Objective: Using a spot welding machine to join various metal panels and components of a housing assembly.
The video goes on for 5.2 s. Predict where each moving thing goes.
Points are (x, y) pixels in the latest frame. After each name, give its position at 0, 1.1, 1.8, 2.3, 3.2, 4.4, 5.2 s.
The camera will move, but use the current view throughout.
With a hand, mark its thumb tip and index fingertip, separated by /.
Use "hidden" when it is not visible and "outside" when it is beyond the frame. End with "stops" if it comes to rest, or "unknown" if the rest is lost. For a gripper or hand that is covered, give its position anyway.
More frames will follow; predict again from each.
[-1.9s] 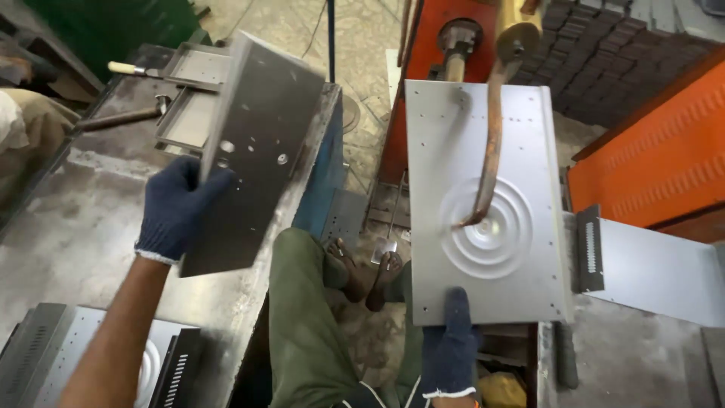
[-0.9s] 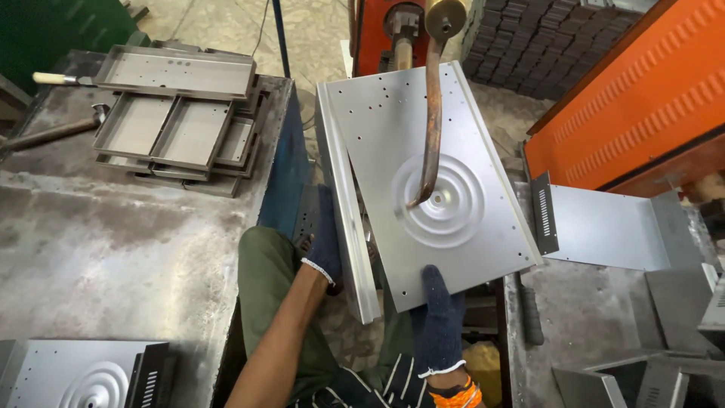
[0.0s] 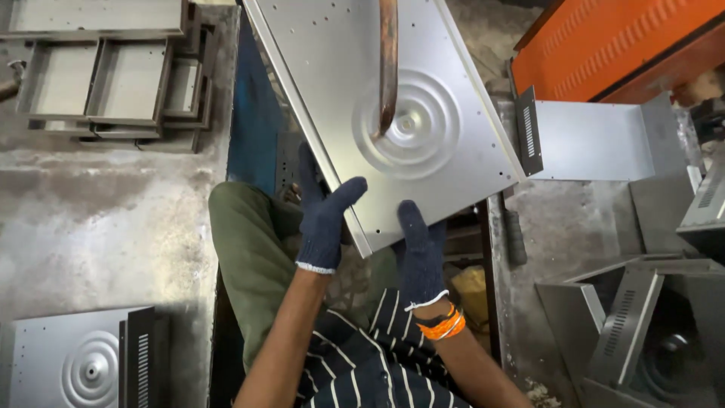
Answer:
metal housing panel with embossed rings: (391, 108) (444, 45) (440, 46) (390, 97) (388, 105) (488, 101) (504, 92)
narrow flanged metal side panel: (304, 127) (357, 47) (358, 54) (317, 133) (358, 186) (477, 187) (503, 179)
left hand: (363, 187)/(309, 147) (369, 87)/(347, 43) (376, 93)/(348, 52) (374, 173)/(333, 139) (237, 125)/(238, 107) (372, 122)/(358, 89) (435, 176)/(377, 99)
right hand: (410, 215)/(412, 200) (514, 129)/(492, 121) (516, 69)/(487, 68) (522, 79)/(491, 83) (487, 149)/(473, 133) (604, 145)/(597, 135) (623, 111)/(612, 107)

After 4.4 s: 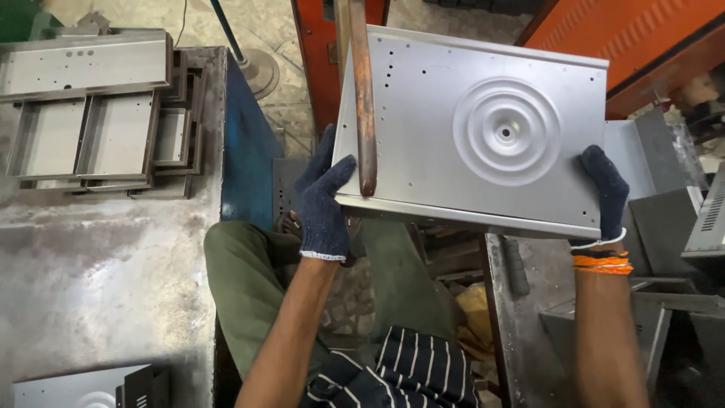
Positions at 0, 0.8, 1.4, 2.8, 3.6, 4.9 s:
metal housing panel with embossed rings: (473, 130) (489, 121) (467, 124) (351, 123) (305, 120) (258, 126)
narrow flanged metal side panel: (467, 219) (493, 210) (467, 213) (358, 215) (304, 212) (260, 216)
left hand: (348, 166)/(334, 129) (418, 219)/(352, 143) (392, 222)/(336, 146) (279, 226)/(242, 177) (221, 219)/(187, 181) (150, 225)/(141, 205)
right hand: (599, 166)/(591, 155) (617, 131)/(605, 127) (591, 144)/(588, 129) (472, 120)/(444, 109) (432, 131)/(417, 127) (391, 138)/(375, 130)

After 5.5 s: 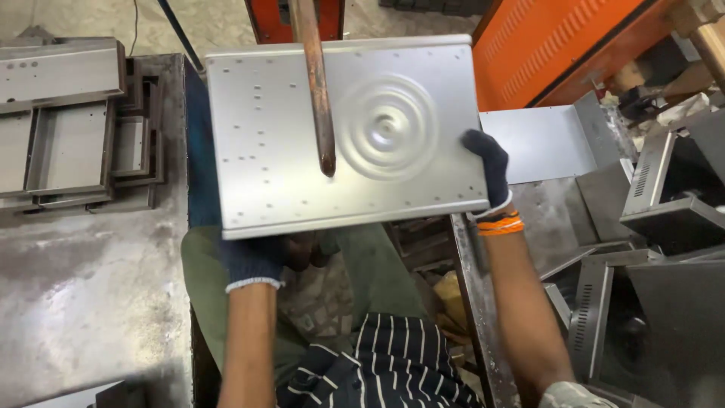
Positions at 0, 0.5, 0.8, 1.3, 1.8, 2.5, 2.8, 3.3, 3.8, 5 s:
metal housing panel with embossed rings: (346, 134) (359, 139) (356, 159) (383, 161) (385, 166) (391, 167) (391, 171) (387, 155) (386, 152) (395, 211)
narrow flanged metal side panel: (357, 221) (381, 165) (344, 201) hidden hidden hidden hidden (367, 197) (365, 192) hidden
left hand: (231, 217)/(245, 201) (285, 165)/(273, 160) (289, 137)/(282, 123) (309, 142)/(303, 133) (311, 146)/(310, 139) (318, 146)/(316, 139) (320, 149)/(319, 142) (316, 122)/(315, 120) (313, 121)/(313, 116) (278, 159)/(285, 124)
right hand: (471, 139)/(458, 135) (430, 164)/(426, 154) (355, 124)/(356, 110) (345, 122)/(378, 145) (344, 131)/(379, 150) (351, 134)/(385, 154) (353, 139)/(387, 158) (344, 116)/(378, 136) (343, 118)/(380, 138) (353, 176)/(389, 198)

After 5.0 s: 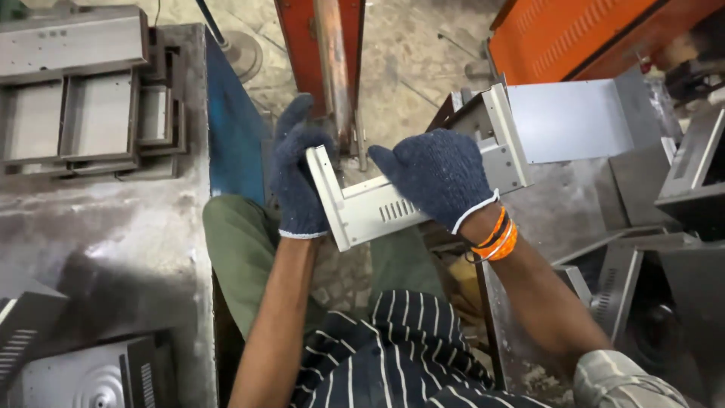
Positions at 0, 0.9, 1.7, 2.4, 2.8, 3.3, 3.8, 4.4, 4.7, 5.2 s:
metal housing panel with embossed rings: (419, 190) (365, 235) (272, 150) (269, 146) (269, 146) (277, 150) (278, 128) (276, 133) (276, 143) (289, 230)
narrow flanged metal side panel: hidden (359, 232) hidden hidden hidden hidden (299, 165) hidden hidden hidden
left hand: (300, 137)/(306, 100) (212, 236)/(240, 220) (328, 114)/(303, 130) (323, 100)/(304, 119) (322, 99)/(304, 117) (322, 104)/(305, 119) (329, 80)/(307, 97) (330, 86)/(305, 108) (328, 102)/(309, 117) (350, 186)/(328, 214)
right hand: (376, 154)/(412, 176) (483, 204)/(475, 177) (367, 102)/(356, 119) (353, 95)/(344, 83) (354, 100)/(351, 83) (354, 100)/(348, 92) (352, 80)/(352, 72) (357, 88)/(350, 84) (350, 104)/(351, 95) (427, 149)/(385, 185)

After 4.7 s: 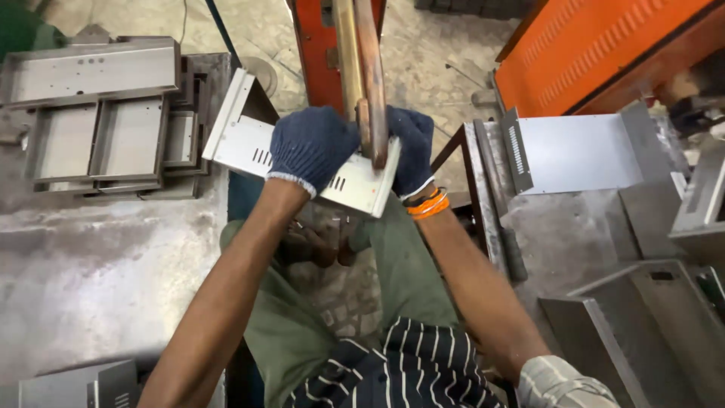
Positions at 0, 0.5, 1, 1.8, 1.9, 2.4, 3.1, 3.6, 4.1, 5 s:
metal housing panel with embossed rings: (300, 164) (315, 253) outside outside outside outside stops
long metal hand file: (498, 204) (498, 204) (498, 204) (498, 204) (498, 204) (498, 204) (438, 211) (383, 207) (383, 213) (392, 235)
left hand: (355, 128)/(335, 141) (382, 213)/(356, 239) outside outside/(640, 401) outside/(634, 404) (545, 322)/(537, 318) (348, 160)/(352, 147) (364, 112)/(384, 109) (370, 117)/(391, 117) (381, 150)/(400, 144)
right hand: (377, 130)/(378, 122) (460, 180)/(415, 212) (694, 372)/(719, 332) outside outside (574, 277)/(577, 269) (451, 299)/(453, 270) (390, 286)/(388, 256) (399, 279)/(389, 296) (410, 283)/(394, 293)

